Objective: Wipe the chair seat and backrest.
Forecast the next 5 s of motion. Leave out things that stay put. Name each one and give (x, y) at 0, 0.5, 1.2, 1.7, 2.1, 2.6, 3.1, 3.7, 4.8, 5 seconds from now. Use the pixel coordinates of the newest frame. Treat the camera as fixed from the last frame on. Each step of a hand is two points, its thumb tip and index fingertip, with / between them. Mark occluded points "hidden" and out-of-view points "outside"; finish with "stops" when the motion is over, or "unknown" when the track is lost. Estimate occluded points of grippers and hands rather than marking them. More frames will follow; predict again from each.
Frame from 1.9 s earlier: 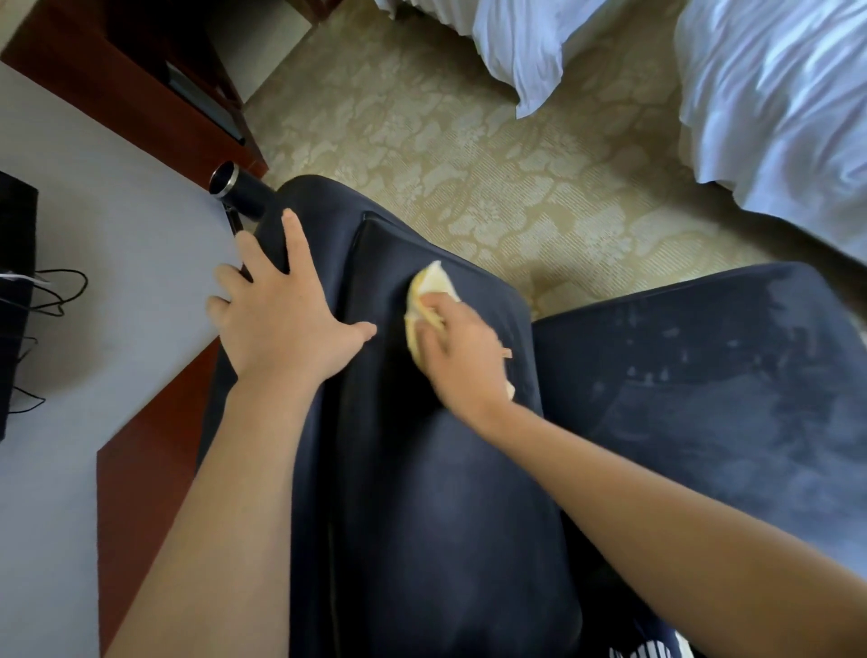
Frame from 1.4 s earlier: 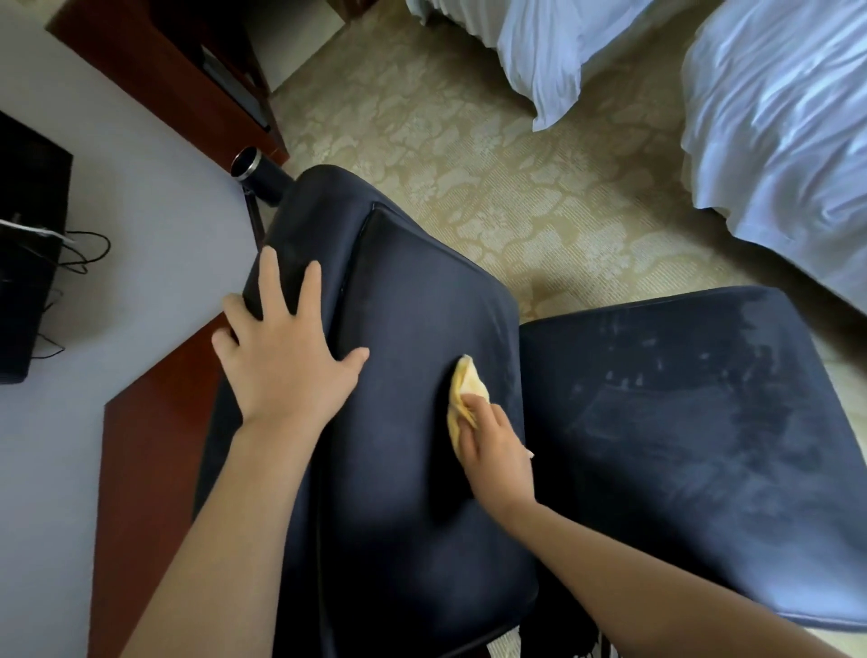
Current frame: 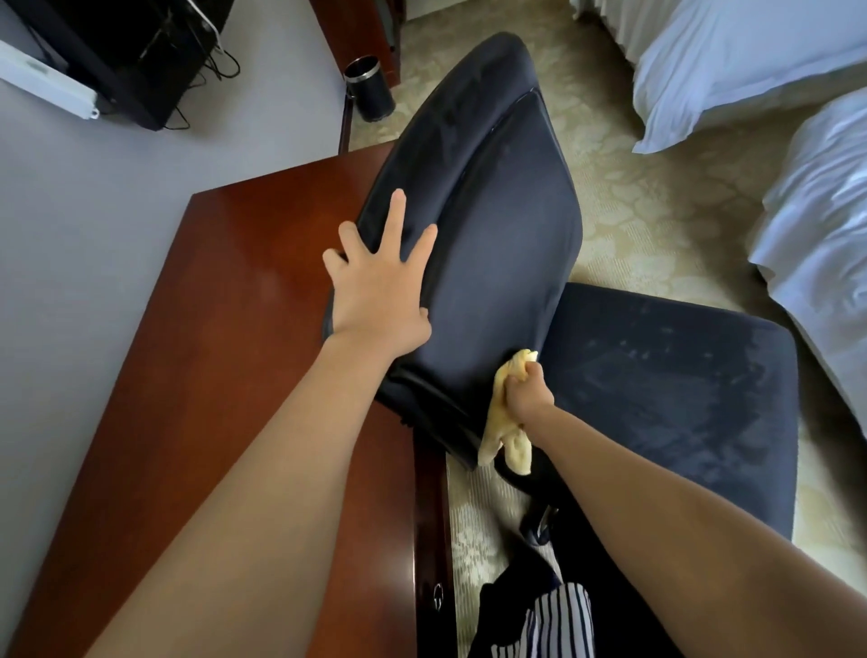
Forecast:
yellow cleaning cloth: (504, 411) (424, 420) (438, 354) (455, 357) (499, 350) (553, 284) (576, 171) (575, 228) (578, 219) (573, 248)
left hand: (426, 303)/(432, 215) (411, 318)/(421, 243) (428, 334)/(424, 266) (437, 328)/(431, 260) (529, 277)/(539, 221) (574, 228)/(586, 188) (575, 192)/(584, 143) (573, 209)/(585, 168) (564, 216)/(583, 172) (564, 215)/(583, 173)
right hand: (512, 376)/(519, 370) (449, 408)/(432, 391) (422, 386)/(425, 353) (448, 383)/(446, 353) (489, 362)/(485, 329) (554, 282)/(558, 266) (567, 187)/(559, 178) (583, 228)/(572, 226) (569, 230)/(576, 220) (567, 264)/(571, 254)

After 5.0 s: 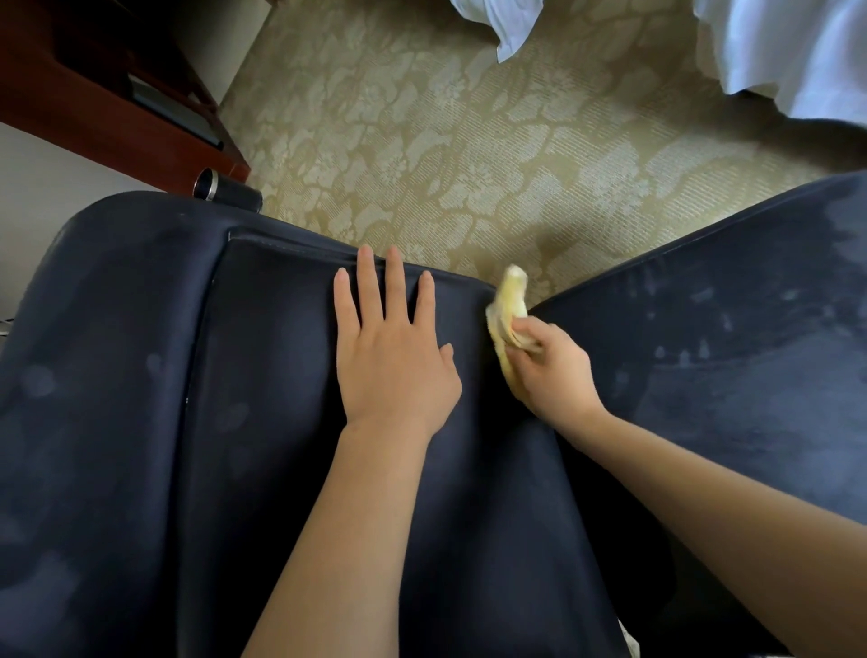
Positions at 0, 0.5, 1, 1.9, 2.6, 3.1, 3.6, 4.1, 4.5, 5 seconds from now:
yellow cleaning cloth: (507, 319) (557, 483) (527, 348) (449, 285) (426, 282) (533, 326) (507, 327) (457, 327) (552, 465) outside
left hand: (453, 325)/(429, 246) (455, 328)/(430, 249) (453, 326)/(428, 246) (421, 312)/(414, 232) (392, 304)/(363, 212) (393, 308)/(370, 223) (406, 312)/(387, 235) (465, 517)/(424, 426) outside/(500, 629) outside
right hand: (515, 350)/(510, 325) (553, 505)/(542, 496) (531, 365)/(529, 357) (428, 327)/(413, 311) (408, 243)/(426, 280) (525, 320)/(514, 328) (493, 352)/(483, 356) (466, 374)/(456, 374) (560, 512)/(544, 503) outside

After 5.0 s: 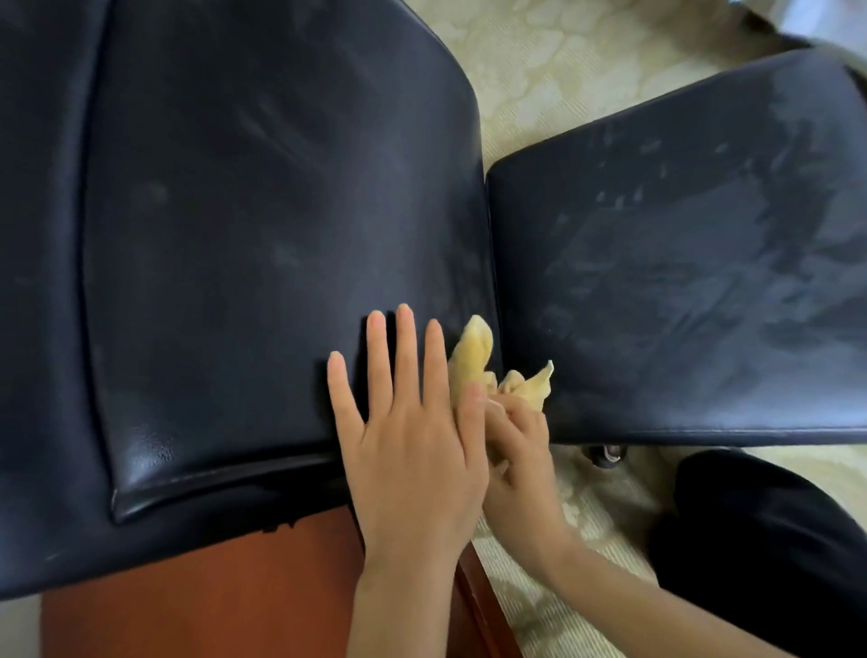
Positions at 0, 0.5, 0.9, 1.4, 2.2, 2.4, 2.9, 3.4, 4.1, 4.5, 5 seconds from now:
yellow cleaning cloth: (477, 364) (472, 233) (512, 369) (427, 293) (520, 417) (547, 392) (542, 358) (469, 323) (397, 273) (495, 285) (507, 383)
left hand: (468, 369)/(423, 314) (430, 394)/(378, 318) (419, 396)/(372, 317) (418, 396)/(367, 316) (424, 397)/(370, 314) (431, 398)/(371, 316) (428, 393)/(371, 319) (405, 407)/(371, 319) (401, 415)/(363, 321) (395, 407)/(360, 315) (394, 401)/(361, 310)
right hand: (451, 426)/(439, 407) (466, 271)/(462, 281) (503, 387)/(491, 363) (426, 342)/(415, 327) (511, 404)/(509, 401) (537, 397)/(537, 366) (519, 335)/(555, 342) (449, 327)/(467, 298) (424, 300)/(406, 259) (497, 291)/(500, 269) (506, 383)/(505, 359)

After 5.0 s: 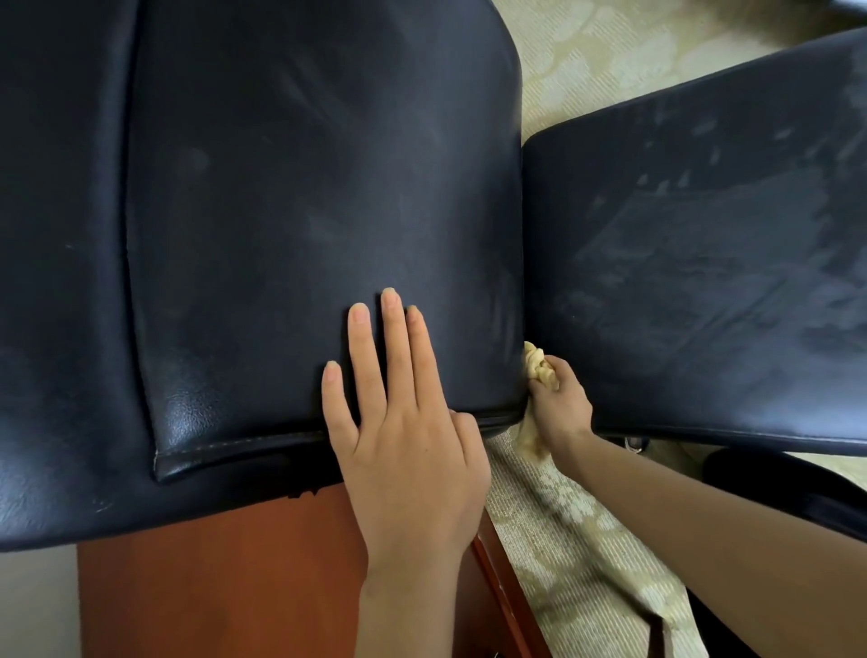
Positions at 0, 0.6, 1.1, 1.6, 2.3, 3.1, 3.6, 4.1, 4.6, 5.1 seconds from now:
yellow cleaning cloth: (536, 377) (435, 318) (527, 376) (508, 418) (362, 305) outside outside hidden hidden hidden
black leather swivel chair: (413, 217) (413, 217) (413, 217) (413, 217) (336, 60) (278, 43) (290, 346) hidden hidden hidden
left hand: (435, 400)/(401, 307) (416, 388)/(383, 294) (413, 382)/(379, 289) (424, 392)/(395, 293) (83, 308)/outside (31, 431)/outside outside unknown
right hand: (536, 377)/(535, 352) (447, 328)/(439, 281) (522, 354)/(532, 340) (507, 406)/(526, 383) (345, 284)/(364, 262) outside outside unknown

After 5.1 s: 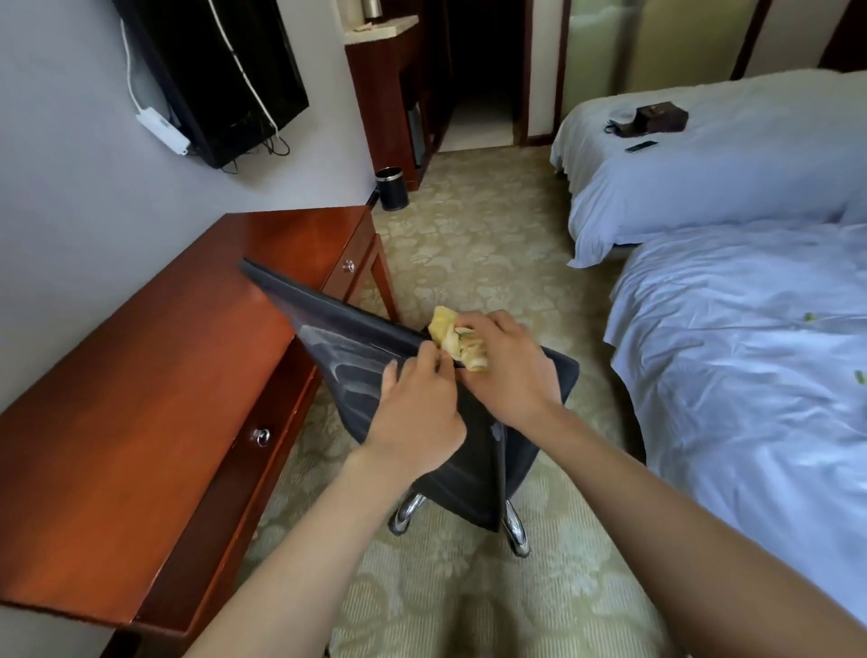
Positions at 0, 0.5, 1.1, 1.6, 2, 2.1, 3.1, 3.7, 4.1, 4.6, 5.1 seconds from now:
yellow cleaning cloth: (457, 338) (595, 302) (585, 280) (329, 331) (409, 327) (443, 323) (479, 298) (408, 345) (503, 307) (674, 282) (545, 324)
black leather swivel chair: (379, 380) (475, 404) (469, 394) (479, 383) (464, 412) (469, 403) (477, 404) (485, 416) (489, 392) (518, 373) (502, 391)
left hand: (442, 399)/(448, 363) (443, 352)/(448, 300) (329, 319)/(346, 311) (302, 316)/(332, 316) (355, 340)/(374, 325) (370, 343)/(379, 325) (391, 356)/(405, 331) (393, 362)/(381, 316) (410, 358)/(404, 312) (473, 330)/(470, 282) (472, 316)/(475, 293)
right hand: (455, 364)/(457, 319) (592, 332)/(604, 287) (571, 290)/(578, 272) (346, 371)/(319, 340) (440, 354)/(425, 325) (471, 335)/(463, 309) (475, 331)/(468, 305) (431, 356)/(414, 332) (518, 317)/(516, 289) (673, 293)/(696, 285) (516, 337)/(526, 325)

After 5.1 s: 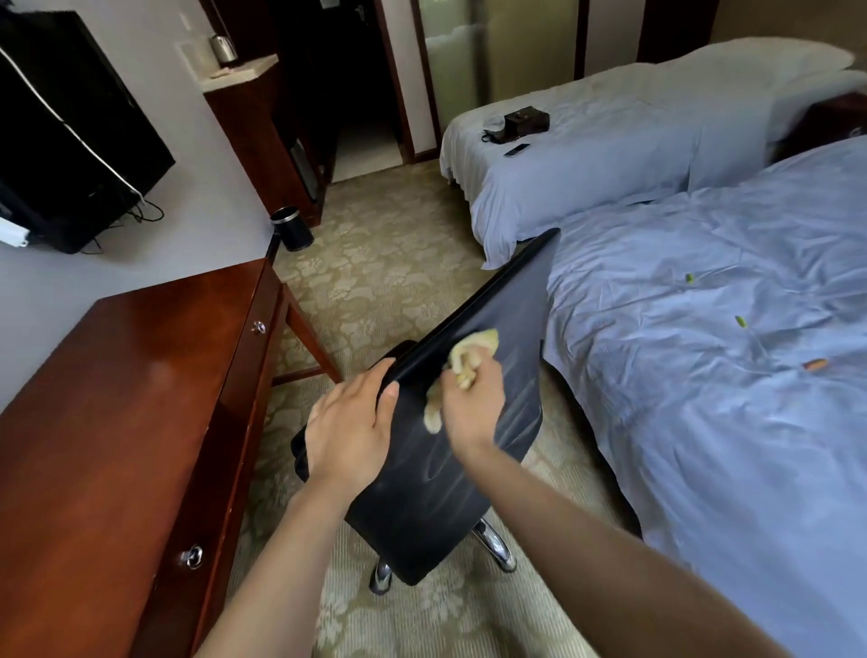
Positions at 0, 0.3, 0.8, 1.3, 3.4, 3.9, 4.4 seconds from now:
yellow cleaning cloth: (463, 364) (399, 423) (467, 373) (540, 307) (266, 466) (255, 505) (360, 499)
black leather swivel chair: (440, 441) (472, 404) (436, 419) (433, 416) (417, 459) (410, 450) (416, 449)
left hand: (387, 382)/(385, 352) (365, 391)/(370, 364) (343, 397)/(353, 371) (338, 398)/(351, 372) (255, 485)/(255, 459) (213, 509)/(250, 472) (254, 489)/(252, 471)
right hand: (439, 384)/(446, 369) (384, 443)/(382, 425) (480, 337)/(481, 330) (549, 305)/(552, 286) (289, 461)/(270, 462) (271, 508)/(266, 510) (377, 486)/(377, 494)

